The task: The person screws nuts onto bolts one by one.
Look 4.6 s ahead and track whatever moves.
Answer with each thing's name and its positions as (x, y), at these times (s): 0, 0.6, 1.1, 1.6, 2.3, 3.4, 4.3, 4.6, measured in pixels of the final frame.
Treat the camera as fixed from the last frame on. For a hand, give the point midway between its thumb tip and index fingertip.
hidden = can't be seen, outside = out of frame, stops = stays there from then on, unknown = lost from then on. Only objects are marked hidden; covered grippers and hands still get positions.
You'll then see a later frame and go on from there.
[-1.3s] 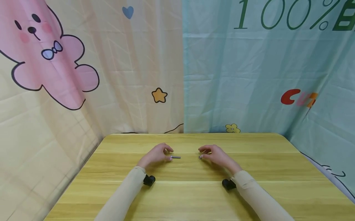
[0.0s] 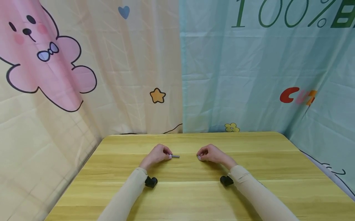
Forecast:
silver metal bolt: (175, 157) (175, 157) (177, 154) (178, 151) (180, 148) (181, 143) (185, 143) (186, 143)
small silver hex nut: (199, 157) (199, 157) (198, 157) (199, 156) (199, 150) (197, 145) (194, 143) (192, 144)
left hand: (170, 158) (171, 159) (173, 156) (173, 152) (174, 149) (176, 145) (179, 143) (180, 143)
right hand: (197, 158) (197, 159) (197, 158) (197, 157) (197, 152) (196, 146) (193, 144) (191, 145)

